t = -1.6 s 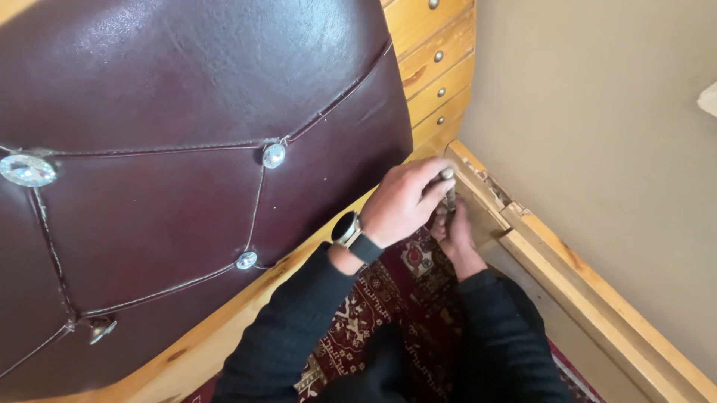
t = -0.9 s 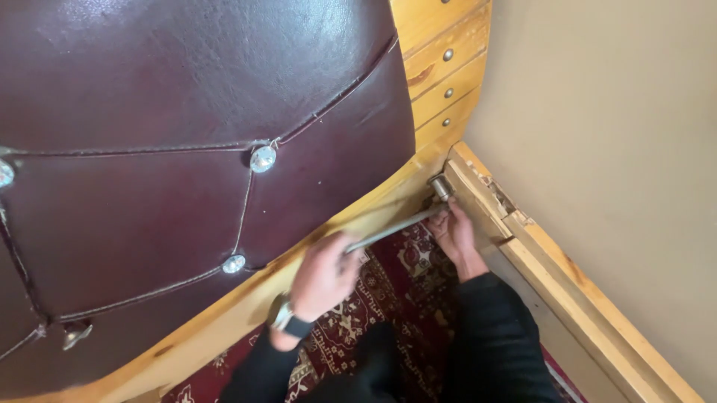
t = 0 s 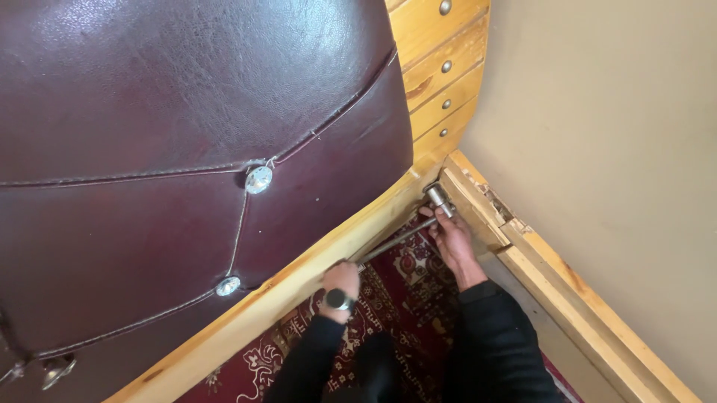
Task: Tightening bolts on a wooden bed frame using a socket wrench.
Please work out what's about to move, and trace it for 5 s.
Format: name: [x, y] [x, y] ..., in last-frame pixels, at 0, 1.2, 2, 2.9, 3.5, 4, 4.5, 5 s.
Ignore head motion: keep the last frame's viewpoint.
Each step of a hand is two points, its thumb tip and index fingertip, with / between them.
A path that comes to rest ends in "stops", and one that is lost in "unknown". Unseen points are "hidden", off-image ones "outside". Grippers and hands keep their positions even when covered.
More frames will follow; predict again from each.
metal socket wrench: [403, 236] [408, 235] [423, 220] [413, 253] [423, 226] [426, 219] [429, 212] [410, 230]
left hand: [351, 275]/[352, 279] [380, 260]/[382, 250] [401, 233]/[402, 228] [378, 281]/[371, 274] [408, 247]/[417, 230] [479, 189]/[505, 171] [414, 228]/[422, 213] [365, 277]/[364, 264]
right hand: [436, 206]/[437, 207] [451, 202]/[436, 211] [452, 202]/[443, 211] [454, 223]/[449, 221] [456, 204]/[441, 214] [455, 203]/[441, 212] [457, 201]/[446, 215] [433, 212]/[435, 203]

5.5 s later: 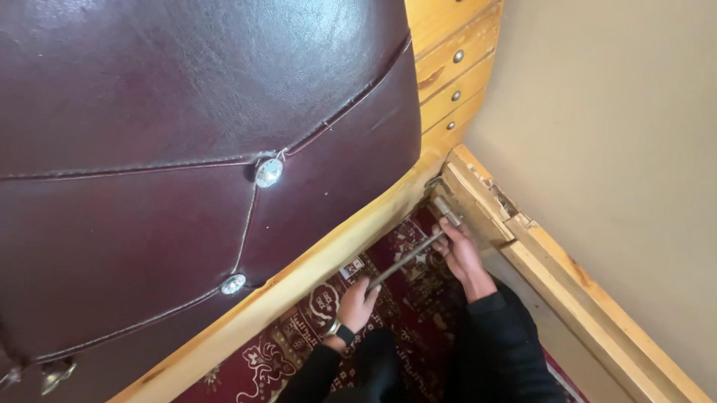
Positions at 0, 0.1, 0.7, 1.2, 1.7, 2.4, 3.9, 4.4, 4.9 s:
metal socket wrench: [410, 256] [405, 257] [424, 230] [469, 183] [424, 221] [399, 236] [407, 240] [405, 252] [386, 274]
left hand: [381, 288]/[372, 285] [372, 292]/[362, 294] [412, 251]/[419, 232] [489, 188]/[488, 174] [420, 236]/[415, 231] [347, 273]/[342, 263] [372, 272]/[370, 267] [359, 288]/[359, 282] [349, 323]/[356, 314]
right hand: [442, 218]/[442, 220] [445, 216]/[440, 220] [454, 204]/[435, 212] [451, 199]/[437, 205] [449, 205]/[446, 206] [449, 203]/[440, 202] [444, 200]/[440, 200] [453, 212]/[448, 212] [441, 187]/[423, 200]

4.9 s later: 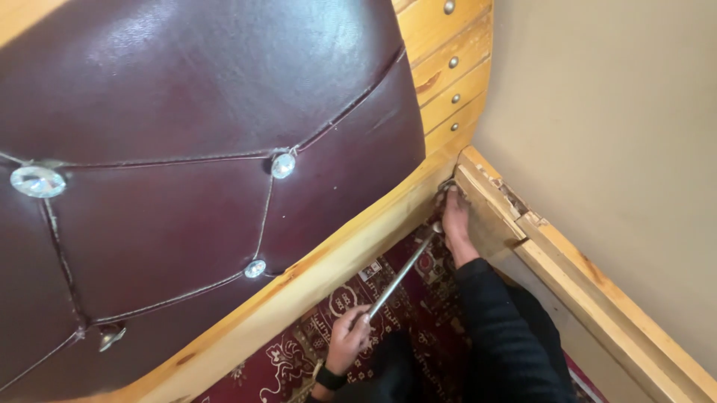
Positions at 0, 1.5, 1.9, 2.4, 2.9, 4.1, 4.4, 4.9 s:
metal socket wrench: [403, 271] [436, 235] [478, 172] [551, 147] [422, 221] [409, 255] [453, 198] [552, 151]
left hand: [367, 318]/[373, 309] [426, 243]/[423, 239] [499, 176]/[483, 173] [548, 151]/[542, 151] [400, 230]/[404, 222] [357, 288]/[357, 276] [456, 199]/[448, 181] [548, 158]/[553, 152]
right hand: [457, 186]/[439, 199] [461, 214]/[458, 214] [466, 200]/[459, 210] [467, 203]/[459, 206] [467, 202]/[461, 206] [476, 215]/[457, 216] [470, 203]/[454, 210] [459, 203]/[446, 204]

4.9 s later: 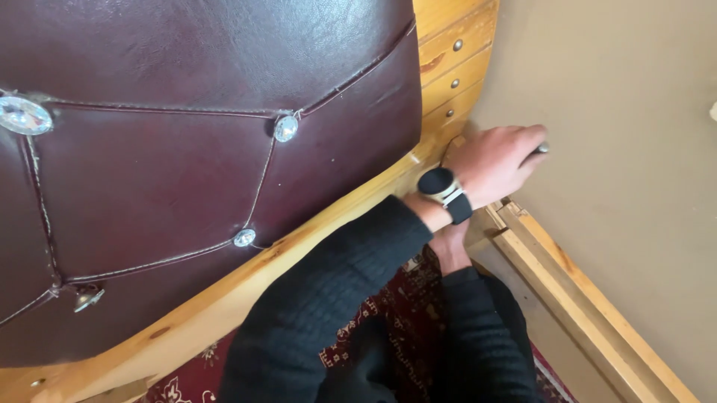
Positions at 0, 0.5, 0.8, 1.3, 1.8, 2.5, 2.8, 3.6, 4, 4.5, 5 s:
metal socket wrench: [538, 150] [398, 217] [391, 229] [407, 233] [425, 221] [507, 164] [490, 141] [392, 231] [402, 228] [415, 230] [402, 252]
left hand: [539, 153]/[543, 148] [379, 225]/[383, 214] [337, 267]/[339, 255] [376, 258]/[374, 254] [422, 228]/[431, 214] [537, 160]/[550, 149] [525, 123]/[537, 113] [340, 266]/[343, 261] [361, 271]/[359, 243] [386, 256]/[384, 244] [358, 284]/[357, 273]
right hand: [444, 196]/[431, 197] [444, 196]/[441, 201] [439, 198]/[433, 187] [439, 199]/[443, 195] [443, 205]/[431, 207] [445, 194]/[426, 202] [457, 199]/[436, 210] [444, 200]/[437, 202] [438, 202]/[433, 205] [440, 205]/[436, 203] [450, 211]/[445, 210]

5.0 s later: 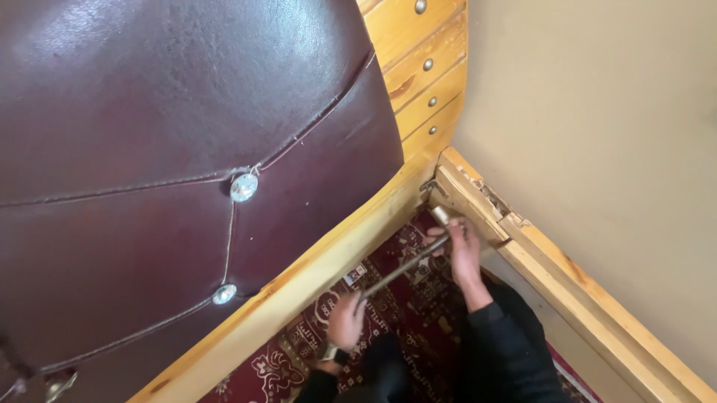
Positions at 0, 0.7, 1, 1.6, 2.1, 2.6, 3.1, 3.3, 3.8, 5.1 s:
metal socket wrench: [406, 266] [456, 184] [422, 206] [424, 221] [405, 261] [446, 186] [454, 181] [432, 194] [405, 244] [446, 201]
left hand: [364, 302]/[363, 291] [480, 159]/[482, 148] [421, 211]/[426, 197] [389, 292]/[383, 265] [360, 294]/[364, 278] [450, 187]/[448, 173] [459, 191]/[462, 178] [438, 192]/[435, 184] [367, 282]/[368, 271] [456, 178]/[456, 165]
right hand: [450, 221]/[445, 219] [458, 201]/[440, 214] [450, 205]/[436, 210] [443, 210]/[440, 213] [460, 223]/[445, 225] [455, 200]/[437, 220] [452, 207]/[437, 211] [453, 204]/[437, 216] [439, 207]/[433, 205] [452, 198]/[434, 209]

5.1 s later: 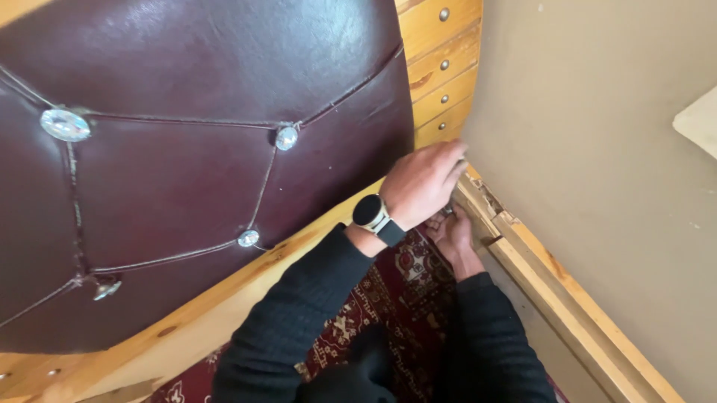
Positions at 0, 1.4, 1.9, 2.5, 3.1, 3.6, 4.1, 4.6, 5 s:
metal socket wrench: [450, 195] [399, 242] [443, 189] [392, 238] [418, 246] [398, 246] [451, 193] [460, 187] [432, 213]
left hand: [462, 166]/[464, 154] [355, 267]/[362, 250] [452, 168]/[450, 161] [343, 262]/[350, 260] [393, 266]/[386, 261] [357, 266]/[359, 258] [464, 173]/[473, 159] [478, 177]/[488, 161] [428, 226]/[437, 213]
right hand: [455, 198]/[436, 207] [454, 221]/[442, 224] [450, 202]/[437, 219] [442, 204]/[432, 206] [450, 222]/[453, 218] [454, 215]/[438, 218] [457, 205]/[438, 220] [453, 205]/[438, 221] [449, 203]/[436, 211]

